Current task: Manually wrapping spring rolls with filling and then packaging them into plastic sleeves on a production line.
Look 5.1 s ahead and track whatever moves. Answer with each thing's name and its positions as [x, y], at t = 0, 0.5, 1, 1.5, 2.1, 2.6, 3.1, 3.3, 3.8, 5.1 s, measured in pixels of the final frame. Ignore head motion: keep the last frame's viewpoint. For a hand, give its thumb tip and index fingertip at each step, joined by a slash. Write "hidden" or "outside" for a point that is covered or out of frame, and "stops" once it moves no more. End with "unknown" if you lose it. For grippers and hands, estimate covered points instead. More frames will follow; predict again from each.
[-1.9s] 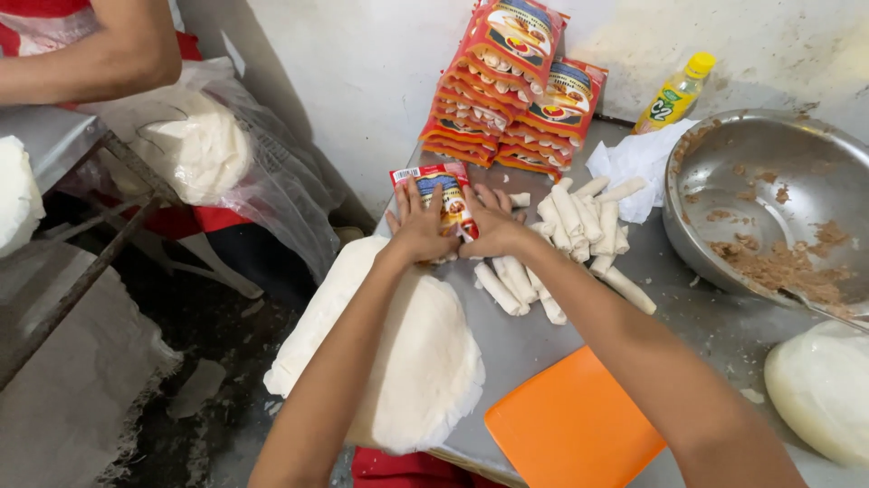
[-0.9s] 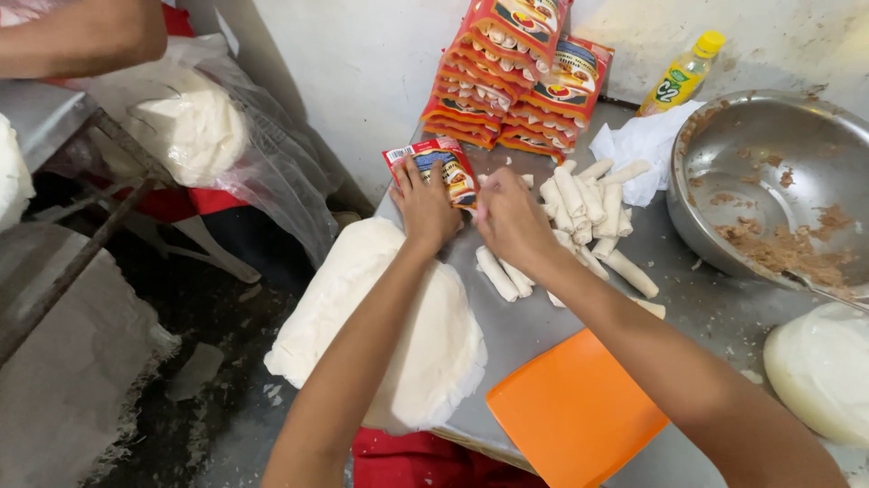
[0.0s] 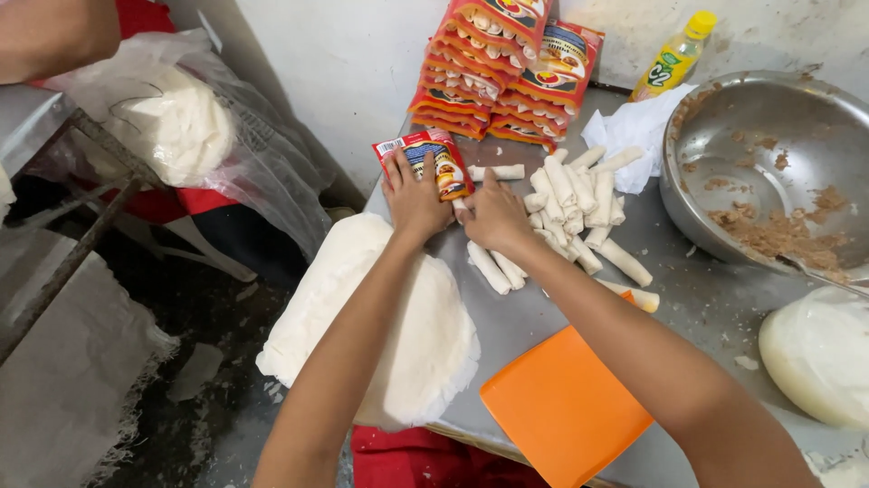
red filled spring roll packet: [428, 169] [425, 166] [422, 171] [433, 195] stops
orange plastic sheet: [568, 404] [568, 404] [568, 404] [568, 404] [568, 404] [568, 404] [568, 404] [568, 404] [568, 404] [636, 444]
tall stack of red packets: [478, 57] [478, 57] [478, 57] [478, 57] [477, 35] [469, 39] [473, 33] [470, 31] [468, 73] [468, 73]
white spring roll: [496, 172] [496, 172] [496, 172] [496, 172] [496, 172] [496, 172] [496, 172] [496, 172] [496, 172] [607, 452]
left hand: [452, 201]/[430, 154] [453, 196]/[432, 155] [460, 196]/[461, 184] [408, 61]/[408, 79] [423, 64]/[441, 68] [408, 72]/[405, 80] outside/[470, 14] outside/[446, 31] [421, 160]/[409, 147] [576, 465]/[581, 388]
right hand: [458, 214]/[464, 208] [462, 199]/[474, 192] [463, 212]/[469, 186] [555, 28]/[551, 30] outside outside outside outside [525, 68]/[516, 69] [588, 445]/[577, 429]

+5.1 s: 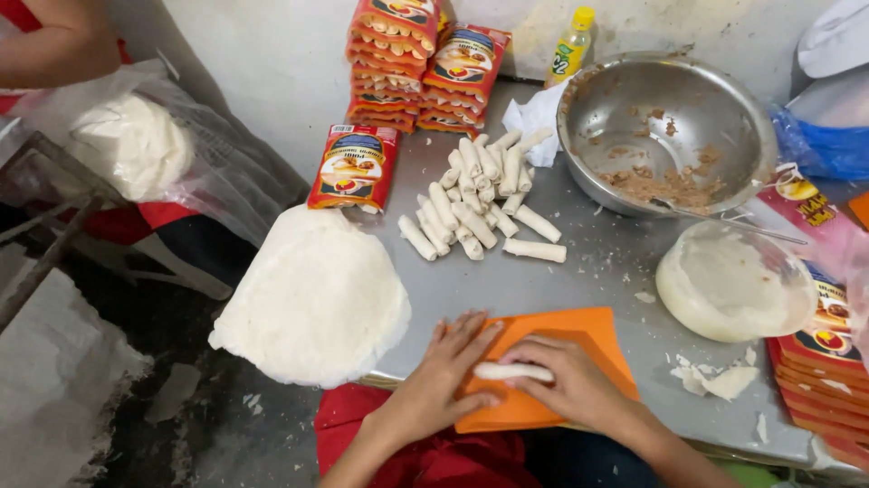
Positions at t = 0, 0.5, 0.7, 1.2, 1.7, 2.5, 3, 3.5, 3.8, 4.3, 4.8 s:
orange plastic sheet: [546, 369] [549, 356] [534, 342] [484, 307] stops
white spring roll: [513, 371] [495, 336] [495, 324] [468, 324] [465, 310] [463, 325] [458, 286] stops
white spring roll: [535, 249] [537, 269] [505, 359] [468, 344] [463, 331] [459, 344] [452, 301] stops
white spring roll: [470, 244] [470, 244] [470, 244] [472, 244] [483, 350] [478, 363] [466, 335] [466, 335] [466, 335] hidden hidden
white spring roll: hidden hidden hidden hidden hidden [544, 265] [486, 355] [472, 320] stops
white spring roll: hidden hidden hidden hidden hidden [465, 245] [465, 245] [507, 361] [489, 364] [484, 354] [474, 367]
white spring roll: hidden hidden hidden hidden hidden [479, 246] [479, 246] [479, 246] [479, 246] [481, 247] [470, 347]
left hand: [496, 394]/[497, 326] [477, 342]/[488, 325] [485, 341]/[489, 314] [462, 351]/[466, 321] [481, 367]/[475, 309] [474, 374]/[474, 361] [483, 397]/[472, 354] [466, 356]/[461, 326] [424, 300]/[426, 275] [490, 368]/[479, 290] [455, 316]/[455, 271]
right hand: [505, 375]/[497, 364] [544, 276]/[539, 268] [525, 351]/[515, 343] [474, 245]/[468, 229] [449, 272]/[443, 249] [558, 274]/[549, 263] [498, 304]/[486, 302] [509, 362]/[507, 347] [506, 313]/[490, 283] [487, 266]/[487, 243] [486, 357]/[478, 342]

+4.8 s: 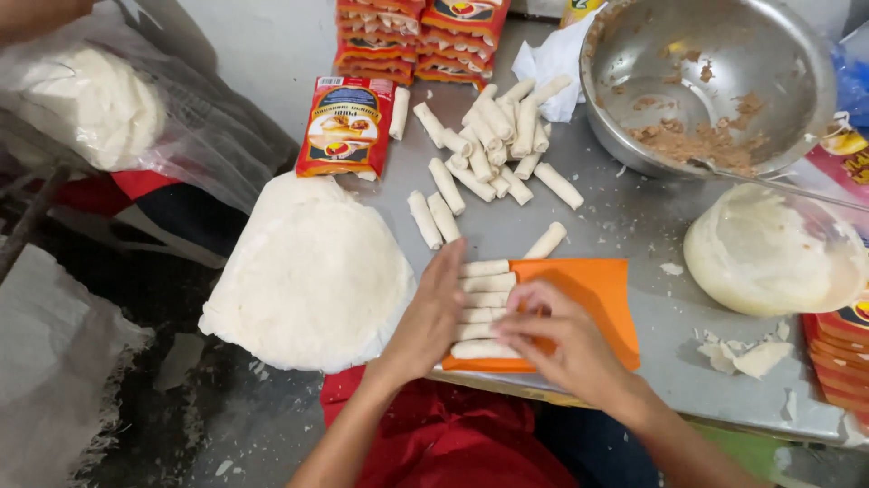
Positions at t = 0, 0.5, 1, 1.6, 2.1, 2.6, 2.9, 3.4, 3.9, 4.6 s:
white spring roll: [479, 268] [488, 273] [438, 282] hidden hidden [444, 262] stops
white spring roll: [485, 283] [490, 291] hidden hidden hidden [446, 278] stops
white spring roll: [486, 350] [490, 360] [459, 364] [467, 346] stops
white spring roll: [546, 241] [546, 241] [502, 267] [494, 278] [517, 265] [527, 252] stops
white spring roll: [425, 220] [425, 220] [425, 220] [469, 234] [538, 307] [539, 305] [542, 301] [533, 283] [541, 295] [541, 295]
white spring roll: [444, 218] [444, 218] [444, 218] [479, 222] [525, 290] [532, 281] [538, 280] [537, 264] stops
white spring roll: hidden hidden hidden hidden [557, 282] [577, 291] [586, 294] [547, 306] stops
white spring roll: [558, 186] [558, 186] [558, 186] [558, 186] [558, 186] [558, 186] [558, 186] [558, 186] [567, 201] [551, 323]
left hand: [465, 296]/[464, 244] [490, 287]/[489, 258] [472, 305]/[493, 272] [465, 299]/[486, 278] [481, 282]/[504, 266] [498, 285]/[500, 276] [522, 322]/[517, 286] [521, 295]/[517, 280] [535, 303]/[520, 283] [544, 332]/[517, 287]
right hand: [499, 340]/[490, 323] [557, 260]/[523, 231] [513, 283]/[504, 277] [476, 253]/[462, 185] [529, 322]/[516, 259] [554, 317]/[549, 270] [564, 310]/[564, 272] [552, 317]/[539, 301] [570, 211]/[572, 194] [473, 207]/[468, 197]

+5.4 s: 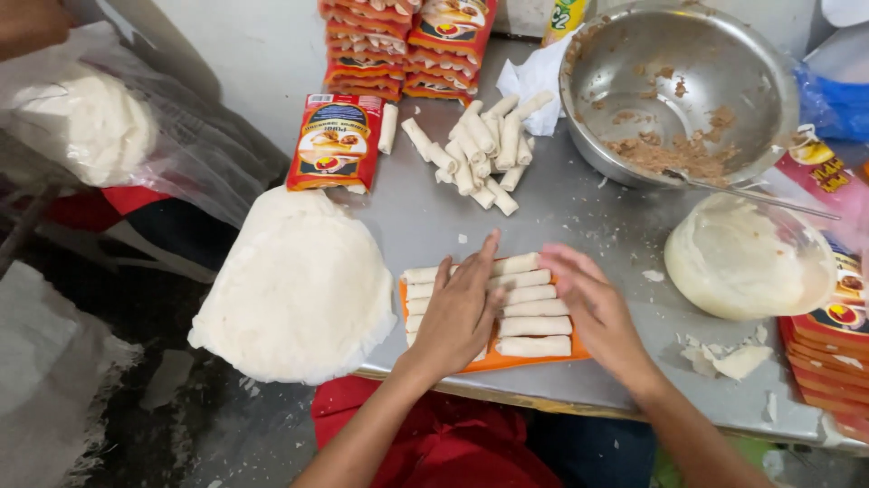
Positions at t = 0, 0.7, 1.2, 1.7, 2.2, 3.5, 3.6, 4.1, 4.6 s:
orange plastic sheet: [500, 314] [500, 314] [500, 314] [500, 314] [500, 314] [500, 314] [500, 314] [499, 311] [539, 365]
printed plastic sleeve: hidden hidden hidden [846, 262] [571, 335] [508, 277] [476, 248] [382, 255] [383, 196]
printed plastic sleeve: hidden hidden hidden [848, 266] [554, 372] [328, 245] [339, 251] stops
left hand: [498, 292]/[498, 238] [483, 301]/[506, 255] [503, 288]/[508, 249] [587, 346]/[606, 294] [544, 337]/[539, 316] [430, 317]/[427, 290] [502, 344]/[480, 307] [322, 280]/[338, 256] [408, 259]/[410, 241]

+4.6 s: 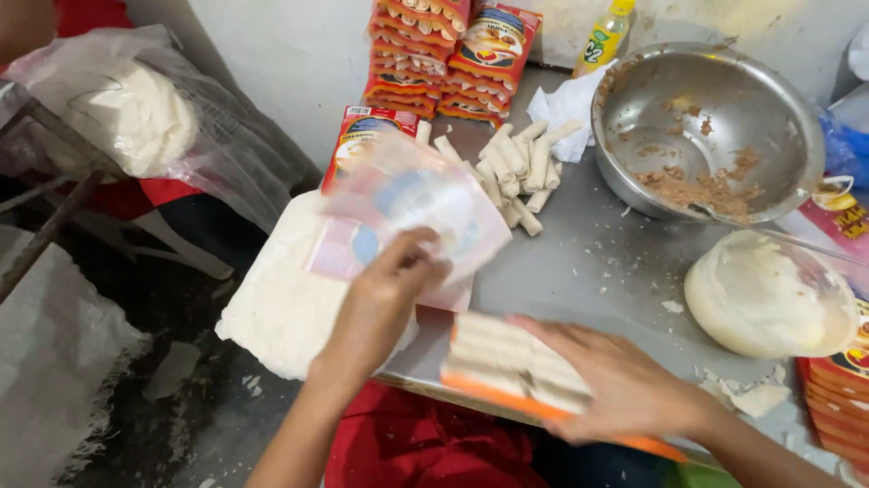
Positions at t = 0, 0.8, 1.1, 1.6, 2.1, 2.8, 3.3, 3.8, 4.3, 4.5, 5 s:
orange plastic sheet: [557, 388] [577, 376] [561, 335] [518, 373] [520, 365] [561, 342] [559, 346] [556, 349] [517, 364] [510, 362] [548, 356]
printed plastic sleeve: [421, 210] [480, 273] [517, 272] [475, 272] [495, 305] [542, 302] [549, 306] [387, 139] [372, 134] stops
white spring roll: [422, 136] [422, 136] [422, 136] [422, 136] [422, 136] [422, 136] [422, 136] [422, 136] [422, 136] [434, 163] [473, 255]
left hand: [439, 272]/[441, 255] [536, 360]/[560, 316] [508, 361]/[458, 298] [483, 311]/[499, 297] [502, 341]/[536, 305] [578, 393]/[579, 347] [546, 298]/[551, 268] [367, 178]/[384, 165] [374, 177]/[376, 162] [428, 146]/[428, 142] [431, 274]/[436, 274]
right hand: [556, 432]/[512, 319] [556, 384]/[578, 269] [552, 356]/[594, 262] [562, 436]/[558, 398] [548, 411]/[545, 375] [620, 368]/[599, 376] unknown

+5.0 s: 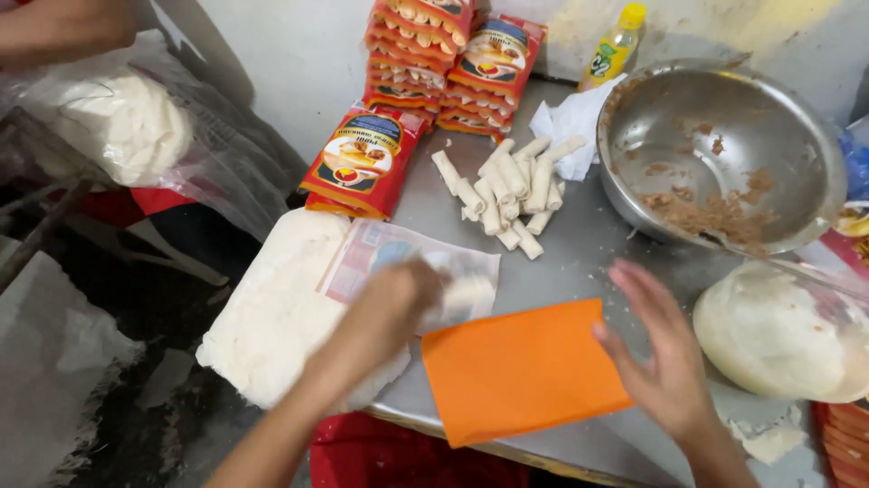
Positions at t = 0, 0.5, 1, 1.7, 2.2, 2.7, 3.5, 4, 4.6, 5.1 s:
white spring roll: [464, 291] [490, 378] [497, 400] [497, 381] [491, 369] [491, 369] [491, 369] [491, 369] [486, 333] [435, 339]
white spring roll: hidden hidden [555, 296] [493, 408] [490, 393] [490, 393] [490, 393] [490, 393] [485, 356] hidden
white spring roll: hidden hidden [501, 304] [505, 320] [503, 415] [476, 405] [476, 405] [476, 405] [475, 380] hidden
white spring roll: hidden hidden hidden hidden [489, 328] [484, 428] [478, 422] [478, 422] [477, 397] hidden
white spring roll: hidden [454, 250] [478, 325] [478, 325] [478, 325] [478, 325] [508, 421] [497, 393] [497, 397] hidden
white spring roll: hidden hidden hidden [501, 288] [501, 288] [501, 288] [543, 447] [491, 411] [496, 417] hidden
white spring roll: hidden hidden hidden [500, 269] [500, 269] [500, 269] [563, 467] [562, 344] [540, 318] [524, 347]
left hand: [422, 304]/[427, 304] [469, 370]/[483, 347] [472, 393]/[487, 365] [493, 392]/[490, 362] [500, 405]/[494, 354] [472, 356]/[479, 320] [491, 424]/[495, 410] [427, 338]/[439, 294] [491, 349]/[487, 315] [480, 361]/[491, 327]
right hand: [595, 333]/[608, 278] [462, 259]/[439, 221] [549, 299]/[542, 271] [519, 333]/[519, 313] [516, 322]/[504, 306] [512, 390]/[509, 388] [563, 460]/[540, 426] [562, 362]/[543, 345] [540, 329]/[526, 310] [525, 327]/[521, 327]

